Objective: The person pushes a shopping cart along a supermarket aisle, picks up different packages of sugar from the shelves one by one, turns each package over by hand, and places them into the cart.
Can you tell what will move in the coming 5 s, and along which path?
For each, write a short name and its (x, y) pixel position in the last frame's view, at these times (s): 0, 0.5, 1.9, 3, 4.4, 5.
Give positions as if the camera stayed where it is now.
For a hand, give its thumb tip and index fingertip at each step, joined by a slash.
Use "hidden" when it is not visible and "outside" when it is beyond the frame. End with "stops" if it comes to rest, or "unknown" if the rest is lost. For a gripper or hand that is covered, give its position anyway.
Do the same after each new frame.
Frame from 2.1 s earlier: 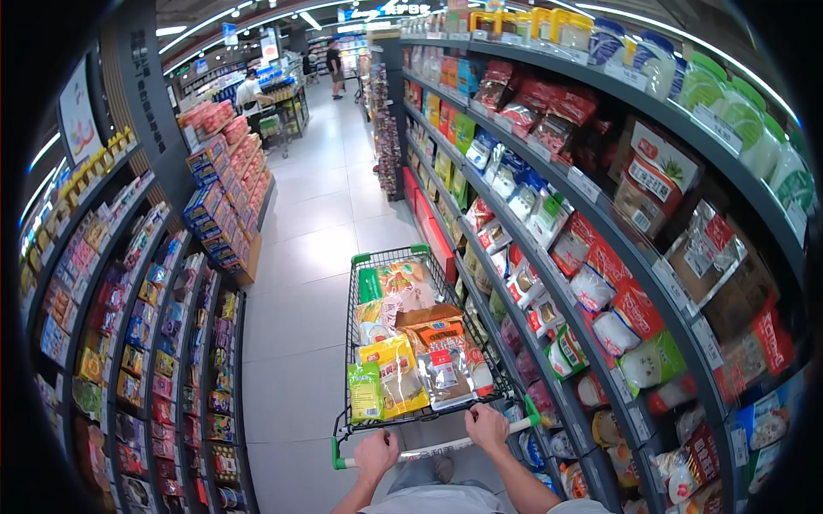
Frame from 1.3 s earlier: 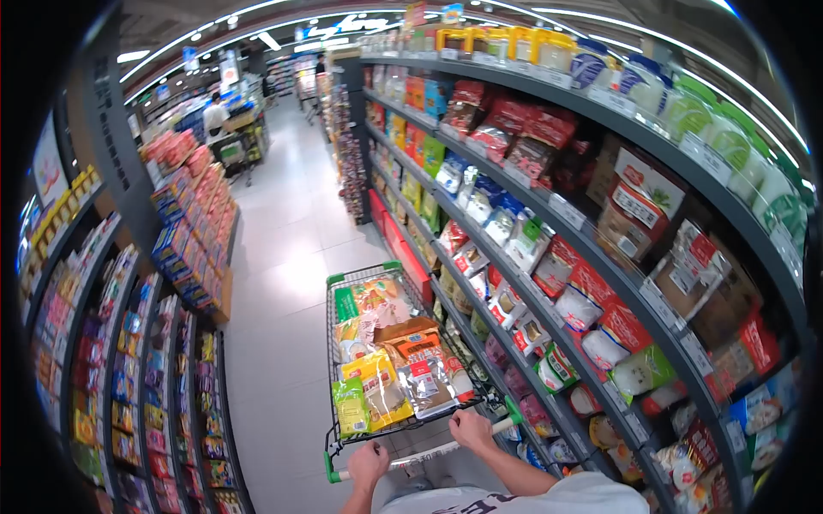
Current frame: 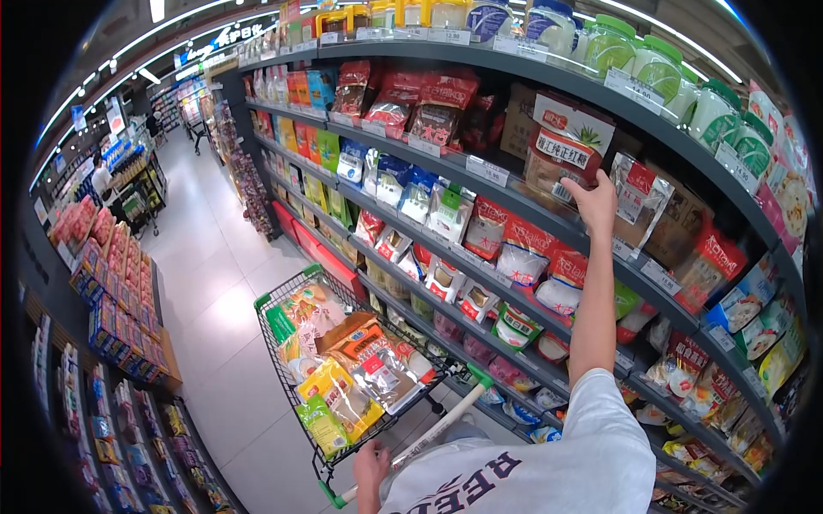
shopping cart with green trim: (351, 365) (350, 363) (316, 379) stops
brown sugar pouch with white and dark red label: (564, 154) (587, 143) (363, 352) (354, 346) (374, 347) (376, 349)
left hand: (388, 451)/(380, 446) (387, 442)/(381, 437) (377, 395)/(358, 376) (367, 400)/(348, 384) (375, 401)/(355, 384) (379, 404)/(362, 388)
right hand: (568, 183)/(585, 173) (582, 177)/(599, 172) (381, 395)/(379, 374) (387, 394)/(401, 349) (385, 401)/(382, 373) (388, 406)/(385, 378)

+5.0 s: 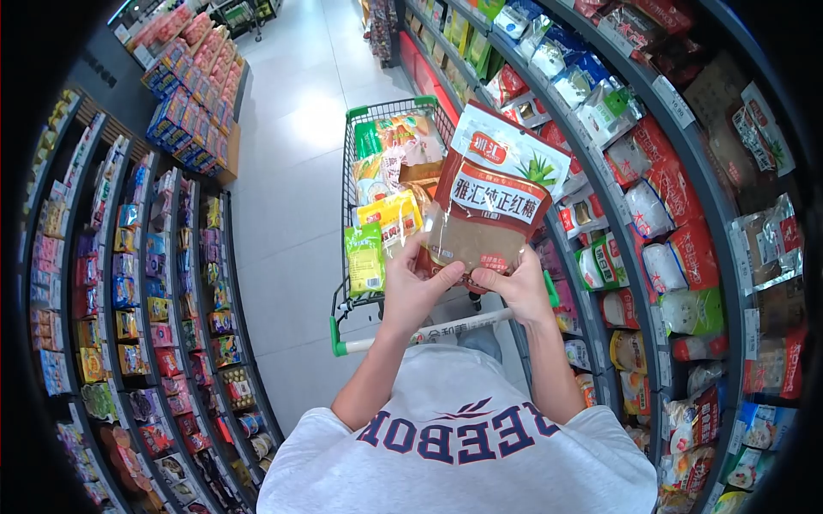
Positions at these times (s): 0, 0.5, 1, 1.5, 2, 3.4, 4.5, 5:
brown sugar pouch with white and dark red label: (491, 199) (476, 230) (497, 224) (462, 261) (443, 301) (463, 315) (441, 312) (447, 308)
left hand: (461, 265)/(448, 236) (451, 274)/(449, 261) (411, 251)/(414, 232) (416, 260)/(417, 248) (426, 326)/(426, 348) (432, 326)/(435, 343) (427, 325)/(429, 333) (428, 318)/(425, 329)
right hand: (473, 273)/(481, 237) (477, 269)/(480, 249) (507, 246)/(507, 238) (480, 273)/(479, 255) (468, 319)/(457, 319) (517, 313)/(515, 343) (515, 328)/(504, 333) (488, 306)/(488, 288)

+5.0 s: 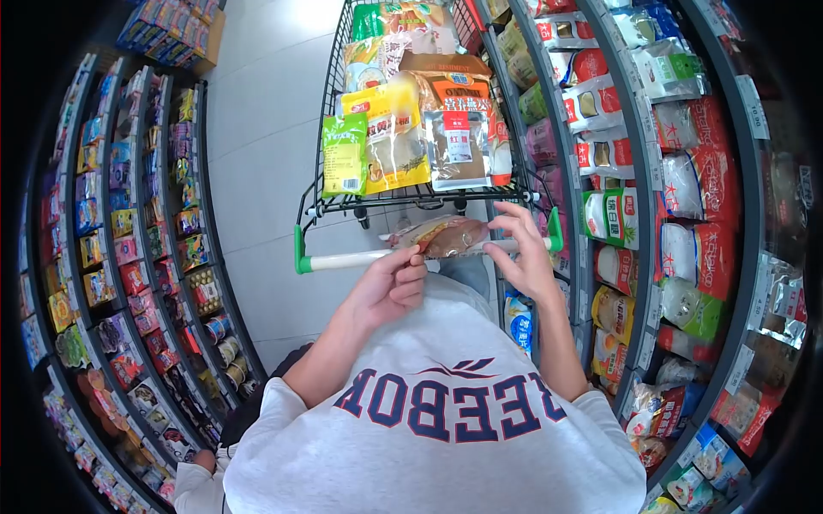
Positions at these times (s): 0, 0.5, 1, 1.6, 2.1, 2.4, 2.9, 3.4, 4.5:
brown sugar pouch with white and dark red label: (440, 238) (422, 238) (435, 216) (519, 224) (545, 305) (521, 361) (540, 396) (472, 431) (409, 448)
left hand: (414, 247)/(409, 261) (404, 244)/(399, 262) (331, 178)/(349, 192) (474, 259)/(486, 193) (511, 317)/(513, 315) (511, 367)/(508, 369) (531, 397)/(523, 397) (471, 421)/(465, 418) (424, 449)/(396, 440)
right hand: (491, 243)/(496, 223) (469, 254)/(474, 244) (493, 257)/(503, 262) (562, 250)/(587, 249) (581, 300)/(594, 282) (546, 356)/(559, 335) (556, 405)/(571, 386) (493, 435)/(517, 421) (470, 441)/(493, 421)

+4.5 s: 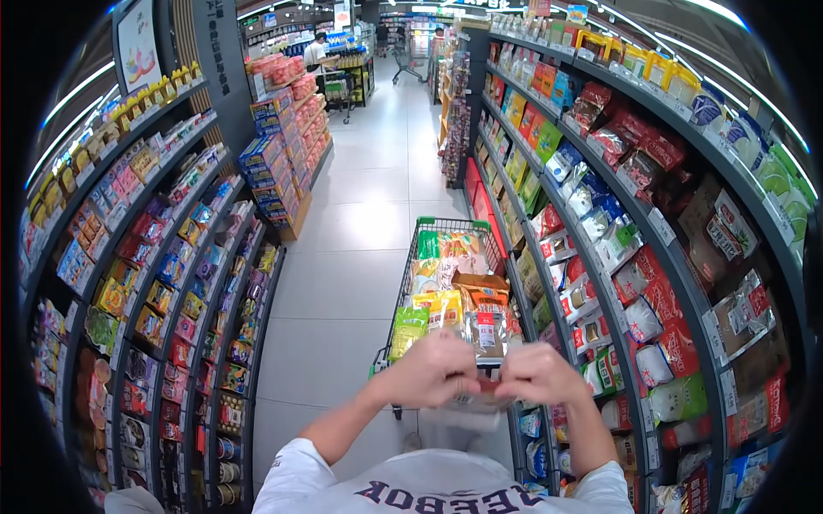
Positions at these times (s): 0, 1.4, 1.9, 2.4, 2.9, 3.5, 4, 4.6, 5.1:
brown sugar pouch with white and dark red label: (465, 402) (518, 316) (519, 310) (514, 306) (514, 318) (511, 343) (517, 345) (528, 340) (529, 339)
left hand: (475, 391)/(463, 382) (504, 317)/(495, 315) (507, 311)/(496, 310) (507, 312)/(492, 315) (506, 314)/(493, 314) (509, 310)/(498, 309) (521, 316)/(518, 299) (515, 320)/(516, 314) (507, 317)/(502, 320)
right hand: (498, 395)/(508, 386) (527, 326)/(531, 321) (533, 321)/(537, 318) (525, 315)/(531, 314) (525, 317)/(527, 313) (528, 312)/(533, 310) (542, 329)/(546, 324) (546, 325)/(546, 301) (548, 323)/(540, 313)

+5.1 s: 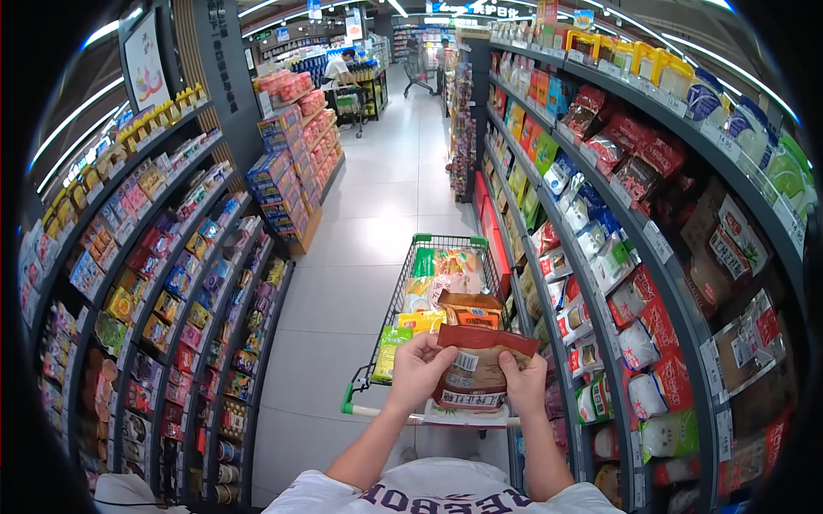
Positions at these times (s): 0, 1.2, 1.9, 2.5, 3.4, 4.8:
shopping cart with green trim: (444, 316) (444, 316) (444, 316) (444, 316) (444, 316) (424, 285)
brown sugar pouch with white and dark red label: (478, 373) (465, 361) (485, 372) (483, 368) (468, 401) (436, 255)
left hand: (454, 348)/(448, 351) (441, 395)/(435, 348) (467, 395)/(468, 373) (467, 381)/(468, 363) (458, 399)/(461, 393) (388, 384)/(381, 386)
right hand: (501, 356)/(498, 344) (497, 380)/(506, 345) (488, 386)/(501, 360) (491, 373)/(500, 353) (476, 419)/(479, 402) (438, 251)/(439, 250)

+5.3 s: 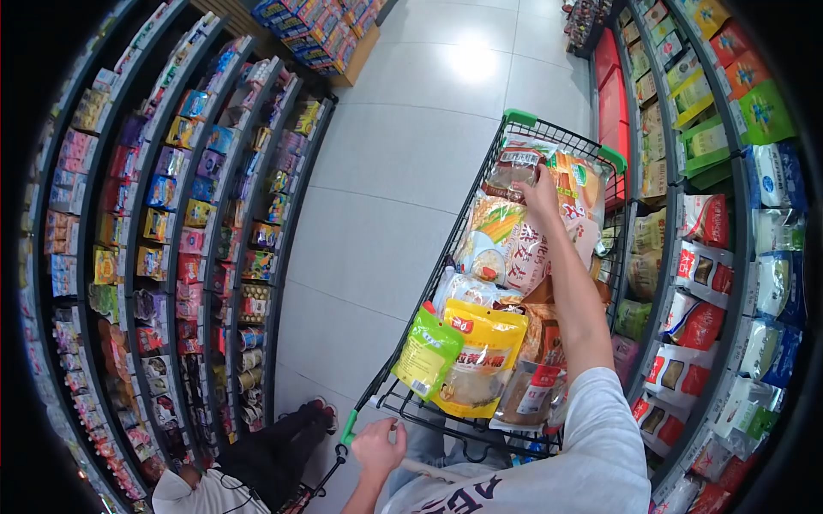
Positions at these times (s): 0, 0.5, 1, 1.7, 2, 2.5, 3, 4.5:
shopping cart with green trim: (504, 289) (507, 290) (509, 308) (507, 444) (493, 466) (499, 475) (502, 488) (497, 513)
left hand: (401, 428)/(396, 424) (400, 428)/(396, 425) (399, 430)/(396, 426) (414, 449)/(409, 439) (414, 452)/(410, 440) (411, 454)/(406, 440) (407, 464)/(402, 451) (414, 504)/(410, 493)
right hand: (519, 181)/(540, 165) (527, 186)/(530, 164) (533, 249)/(539, 227) (496, 473)/(500, 468) (499, 478)/(503, 474) (504, 485)/(506, 482) (492, 505)/(494, 500) outside

